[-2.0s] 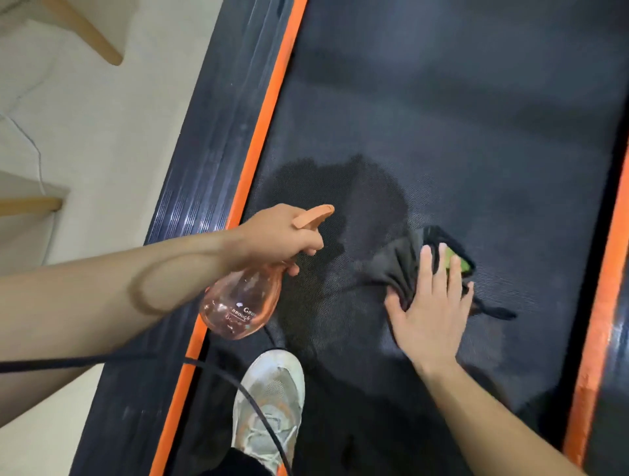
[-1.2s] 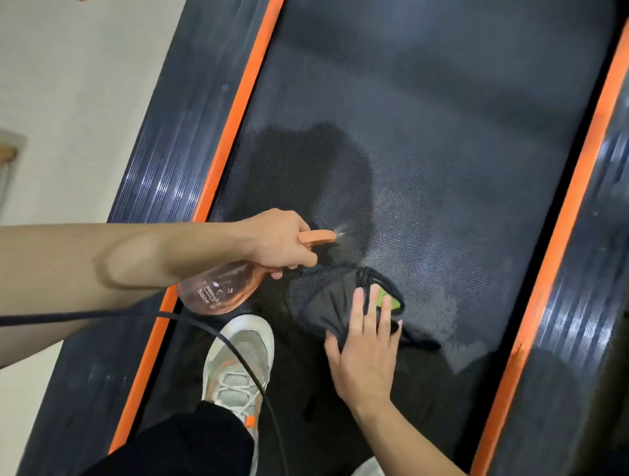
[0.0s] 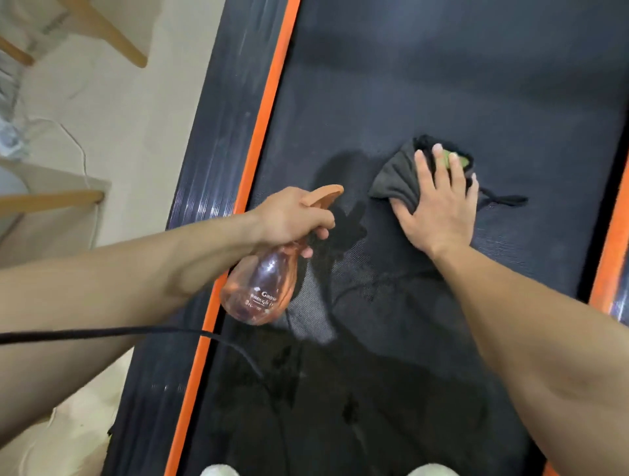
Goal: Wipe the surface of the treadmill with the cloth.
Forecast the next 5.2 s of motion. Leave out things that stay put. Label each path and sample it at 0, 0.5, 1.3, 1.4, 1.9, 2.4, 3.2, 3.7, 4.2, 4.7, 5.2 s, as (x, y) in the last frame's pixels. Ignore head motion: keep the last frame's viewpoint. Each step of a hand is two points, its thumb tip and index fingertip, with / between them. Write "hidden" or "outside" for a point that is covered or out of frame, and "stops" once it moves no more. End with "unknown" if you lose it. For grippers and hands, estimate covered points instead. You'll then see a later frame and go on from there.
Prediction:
pink translucent spray bottle: (272, 266) (313, 264) (436, 286) (449, 287) (411, 291) (358, 339) (294, 311) (298, 316) (272, 360) (245, 352) (238, 336)
dark gray and green cloth: (423, 175) (418, 314) (438, 336) (459, 356) (462, 357) (449, 392) (465, 283) (438, 292) (398, 395) (382, 386) (373, 293)
left hand: (331, 225)/(339, 213) (375, 240)/(390, 217) (510, 292)/(503, 288) (532, 293)/(520, 289) (487, 295)/(474, 289) (429, 340)/(415, 340) (359, 294)/(358, 282) (365, 300)/(365, 294) (345, 353)/(333, 353) (309, 338)/(296, 341) (300, 314)/(298, 309)
right hand: (397, 196)/(425, 155) (388, 333)/(426, 299) (403, 347)/(452, 321) (420, 362)/(474, 344) (425, 369)/(479, 345) (413, 396)/(469, 387) (424, 294)/(469, 264) (405, 308)/(443, 272) (372, 416)/(403, 376) (352, 405)/(385, 364) (348, 319)/(372, 274)

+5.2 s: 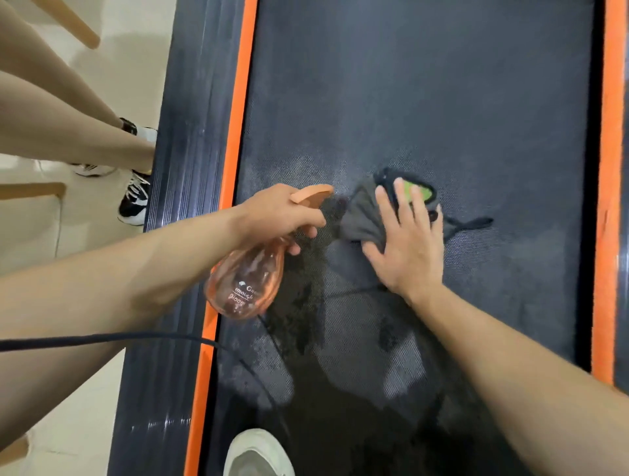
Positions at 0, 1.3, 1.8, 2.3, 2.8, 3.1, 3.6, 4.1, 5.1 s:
pink translucent spray bottle: (257, 262) (221, 311) (228, 315) (227, 291) (197, 310) (213, 314) (189, 320) (190, 307) (369, 261)
dark gray and green cloth: (389, 208) (339, 285) (342, 302) (325, 204) (275, 239) (319, 213) (272, 155) (269, 190) (418, 335)
left hand: (324, 222)/(318, 227) (272, 253)/(277, 232) (280, 253)/(272, 260) (256, 221)/(253, 218) (223, 234)/(225, 231) (238, 246)/(237, 244) (209, 245)/(205, 226) (209, 234)/(205, 213) (453, 248)/(439, 243)
right hand: (368, 241)/(385, 190) (331, 327)/(333, 268) (334, 343)/(336, 283) (307, 238)/(313, 183) (287, 273)/(260, 223) (305, 250)/(317, 196) (254, 193)/(256, 146) (267, 227)/(257, 179) (398, 368)/(416, 310)

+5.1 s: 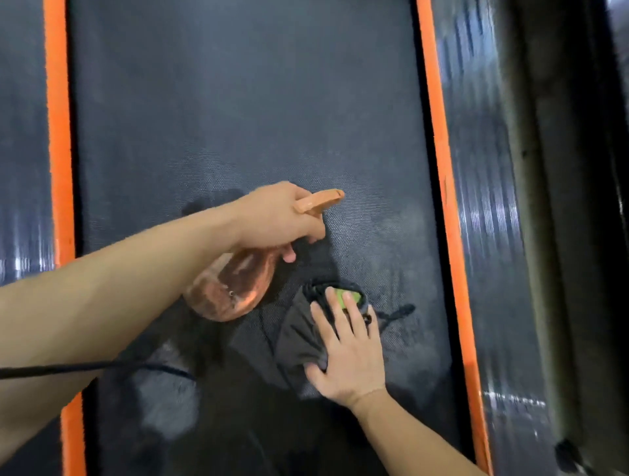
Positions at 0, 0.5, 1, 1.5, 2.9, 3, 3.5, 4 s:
pink translucent spray bottle: (248, 267) (317, 250) (325, 258) (311, 278) (289, 309) (280, 309) (294, 349) (264, 366)
dark gray and green cloth: (321, 325) (338, 323) (381, 356) (382, 356) (403, 255) (399, 235) (401, 388) (392, 394)
left hand: (324, 238)/(314, 235) (384, 255)/(371, 254) (387, 254)/(380, 254) (375, 261)/(366, 263) (353, 288)/(347, 286) (346, 286)/(341, 284) (359, 338)/(356, 339) (337, 349)/(325, 354)
right hand: (309, 363)/(316, 302) (318, 355)/(343, 300) (353, 380)/(391, 338) (352, 379)/(392, 338) (369, 272)/(407, 235) (368, 250)/(409, 218) (371, 408)/(414, 377) (359, 408)/(409, 386)

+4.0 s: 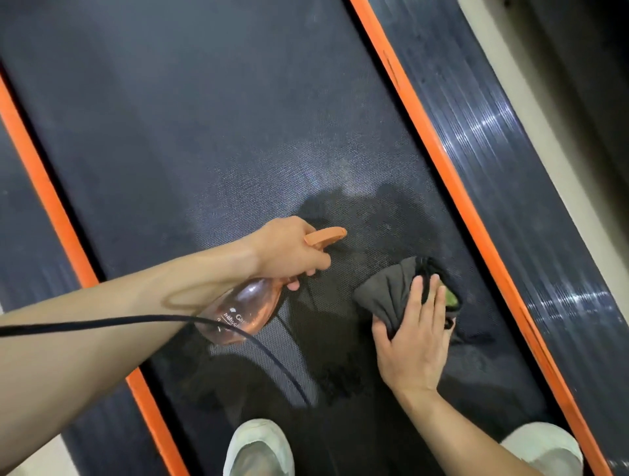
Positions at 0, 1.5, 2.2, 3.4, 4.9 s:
pink translucent spray bottle: (255, 294) (229, 273) (227, 242) (317, 386) (366, 418)
dark gray and green cloth: (408, 293) (369, 251) (359, 153) (398, 264) (417, 294)
left hand: (322, 261)/(310, 268) (292, 242)/(284, 245) (280, 201)/(293, 181) (355, 328)/(348, 327) (387, 350)/(388, 354)
right hand: (380, 316)/(423, 280) (354, 283)/(369, 228) (342, 190)/(363, 137) (385, 302)/(400, 248) (405, 326)/(415, 270)

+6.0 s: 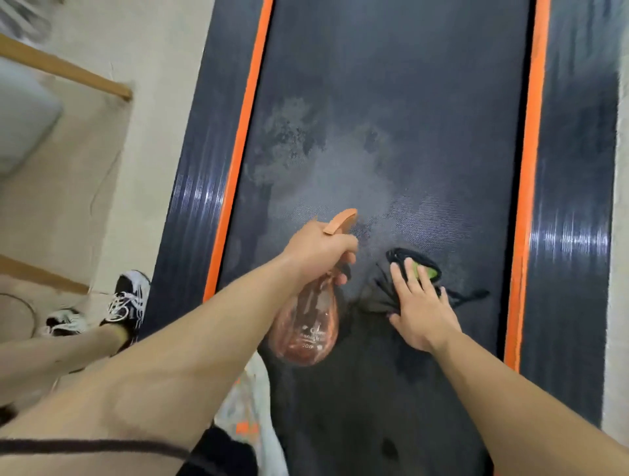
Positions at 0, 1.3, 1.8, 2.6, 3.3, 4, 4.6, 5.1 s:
pink translucent spray bottle: (311, 298) (316, 217) (298, 228) (256, 215) (257, 209) (231, 213) (215, 211) (224, 229)
dark gray and green cloth: (403, 283) (386, 215) (381, 223) (338, 140) (327, 197) (308, 101) (279, 105) (284, 140)
left hand: (352, 248)/(351, 256) (350, 181)/(345, 184) (329, 184)/(325, 188) (285, 172)/(286, 162) (281, 165)/(280, 169) (249, 161)/(250, 147) (228, 162)/(228, 162) (240, 180)/(243, 171)
right hand: (388, 310)/(397, 262) (358, 240)/(387, 200) (360, 244)/(384, 208) (326, 162)/(340, 124) (319, 224)/(321, 179) (290, 118)/(307, 82) (268, 124)/(273, 89) (276, 163)/(281, 127)

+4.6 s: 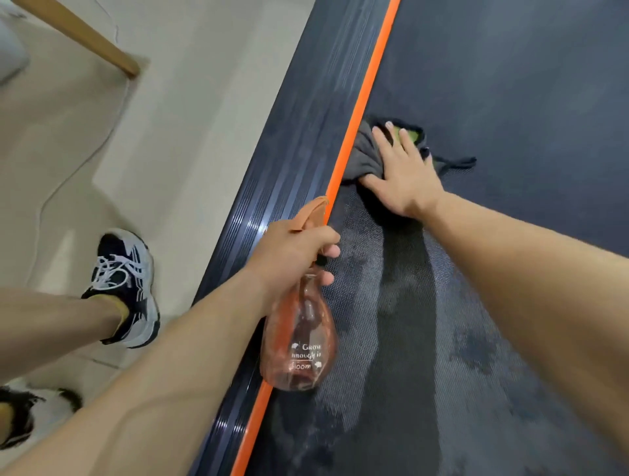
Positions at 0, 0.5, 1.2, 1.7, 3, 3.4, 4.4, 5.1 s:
pink translucent spray bottle: (301, 307) (308, 337) (336, 428) (323, 407) (305, 432) (354, 459) (416, 422) (364, 434)
dark gray and green cloth: (384, 153) (389, 204) (425, 435) (423, 430) (372, 298) (424, 446) (520, 305) (443, 347)
left hand: (335, 234)/(333, 233) (348, 265)/(347, 247) (378, 347)/(374, 357) (360, 328)/(356, 339) (343, 346)/(346, 332) (412, 382)/(406, 366) (476, 357)/(462, 353) (413, 367)/(412, 373)
right hand: (365, 175)/(378, 130) (372, 233)/(385, 184) outside/(414, 411) outside/(413, 405) (370, 335)/(363, 273) outside/(418, 427) (493, 321)/(524, 286) (421, 388)/(435, 328)

